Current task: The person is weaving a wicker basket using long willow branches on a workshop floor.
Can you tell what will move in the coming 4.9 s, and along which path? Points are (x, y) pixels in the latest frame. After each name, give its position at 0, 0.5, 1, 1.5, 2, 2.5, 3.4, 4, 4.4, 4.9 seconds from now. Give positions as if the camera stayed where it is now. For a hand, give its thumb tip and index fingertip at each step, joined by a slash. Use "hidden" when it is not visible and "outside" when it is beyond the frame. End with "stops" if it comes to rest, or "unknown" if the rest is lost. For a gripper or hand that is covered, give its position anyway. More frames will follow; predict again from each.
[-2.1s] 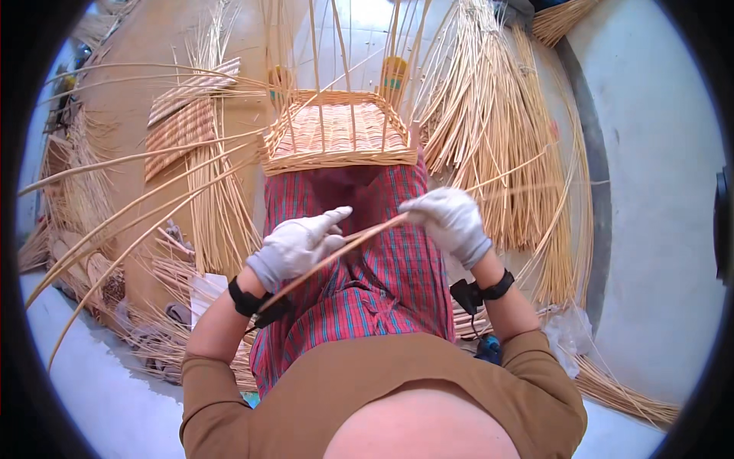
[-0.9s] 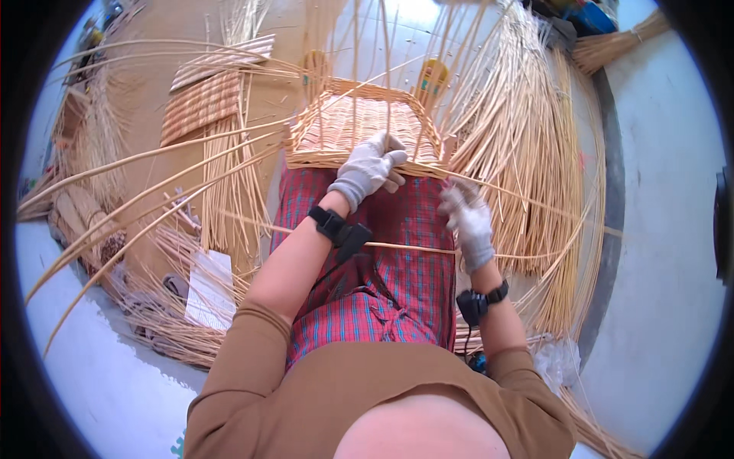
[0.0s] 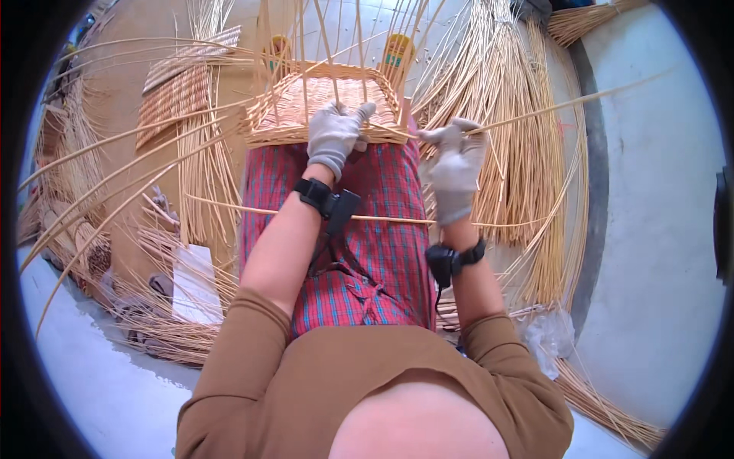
long willow rod: (510, 120) (502, 144) stops
long willow rod: (384, 219) (361, 171) (466, 134) (466, 128) (394, 57) (496, 130) (482, 112) (470, 115) (471, 115) (486, 124)
left hand: (374, 108)/(351, 120) (300, 174)/(311, 162) (283, 155)/(281, 154) (327, 105)/(329, 115) (333, 108)/(329, 118) (335, 98)/(321, 101) (263, 97)/(248, 93) (264, 114)/(253, 124) (358, 122)/(358, 91) (402, 151)/(405, 99)
right hand: (454, 127)/(452, 124) (389, 186)/(396, 179) (430, 125)/(434, 120) (404, 127)/(404, 123) (358, 68)/(374, 33) (443, 116)/(448, 115) (392, 93)/(415, 103) (402, 100)/(416, 107) (438, 110)/(449, 110) (455, 130)/(465, 123)

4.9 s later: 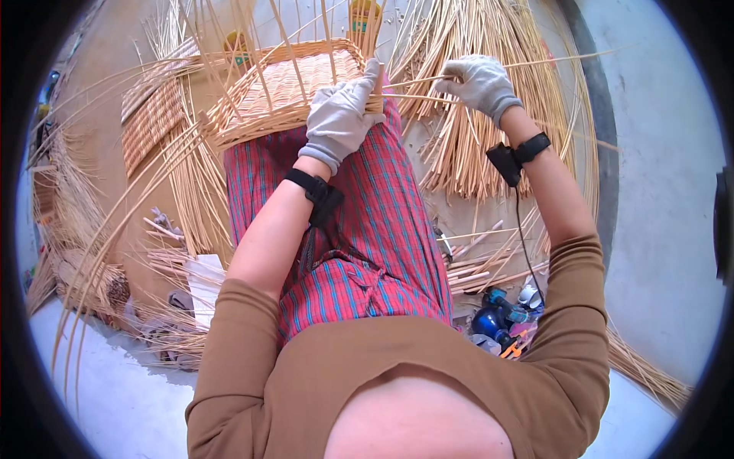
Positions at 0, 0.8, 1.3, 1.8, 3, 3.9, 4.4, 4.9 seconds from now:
long willow rod: (470, 72) (445, 68) (456, 67) (360, 90) (399, 40) (427, 164) (416, 81) (408, 109)
left hand: (383, 117)/(373, 62) (382, 113)/(369, 96) (377, 107)/(373, 65) (366, 102)/(369, 80) (262, 144)/(258, 112) (337, 235)/(344, 225) (234, 173)/(241, 173) (292, 117)/(242, 101)
right hand: (437, 85)/(449, 76) (363, 23)/(358, 53) (401, 70)/(414, 69) (368, 122)/(346, 122) (380, 104)/(381, 90) (360, 229)/(351, 220) (382, 78)/(384, 79) (380, 105)/(385, 105)

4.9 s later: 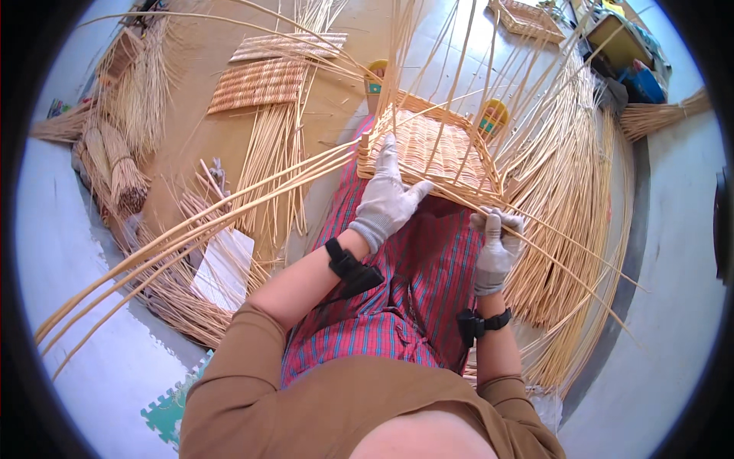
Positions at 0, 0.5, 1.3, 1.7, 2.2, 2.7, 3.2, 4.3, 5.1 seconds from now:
long willow rod: (528, 240) (512, 187) (543, 189) (574, 220) (548, 181) (573, 213) stops
left hand: (424, 183)/(387, 139) (415, 166)/(405, 170) (427, 155)/(401, 150) (427, 146)/(415, 126) (461, 172)/(447, 182) (358, 176)/(360, 168) (348, 159)/(351, 149) (373, 171)/(372, 150) (381, 160)/(376, 145)
right hand: (495, 216)/(497, 217) (493, 176)/(493, 173) (506, 183)/(505, 175) (528, 197)/(533, 198) (525, 175)/(535, 164) (439, 197)/(449, 177) (311, 179)/(313, 170) (465, 177)/(463, 172) (438, 87)/(465, 53)

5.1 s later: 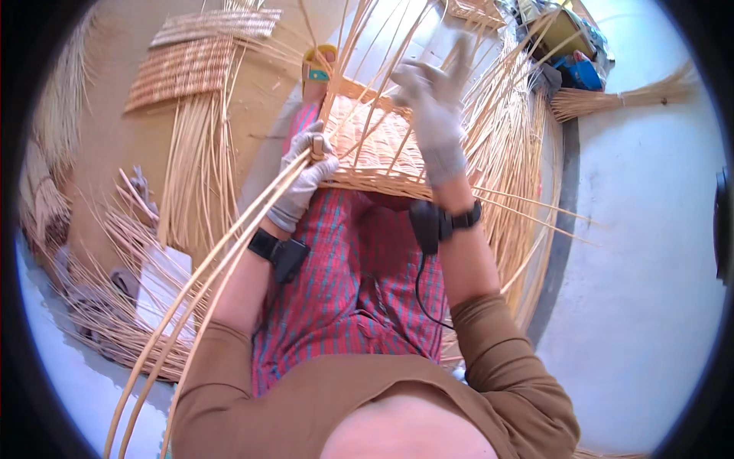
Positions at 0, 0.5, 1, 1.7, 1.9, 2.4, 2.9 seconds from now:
partly woven wicker basket: (378, 140) (383, 147) (389, 148) (394, 152) (384, 144) stops
left hand: (335, 162)/(330, 145) (333, 161)/(328, 139) (327, 155)/(322, 128) (384, 160)/(374, 157) (387, 138)/(378, 150) (395, 158)/(381, 163) (418, 190)/(445, 169)
right hand: (413, 86)/(443, 52) (340, 188)/(343, 146) (356, 158)/(367, 135) (477, 184)/(482, 180) (467, 183)/(476, 180) (465, 125)/(485, 103) (476, 153)/(497, 137)

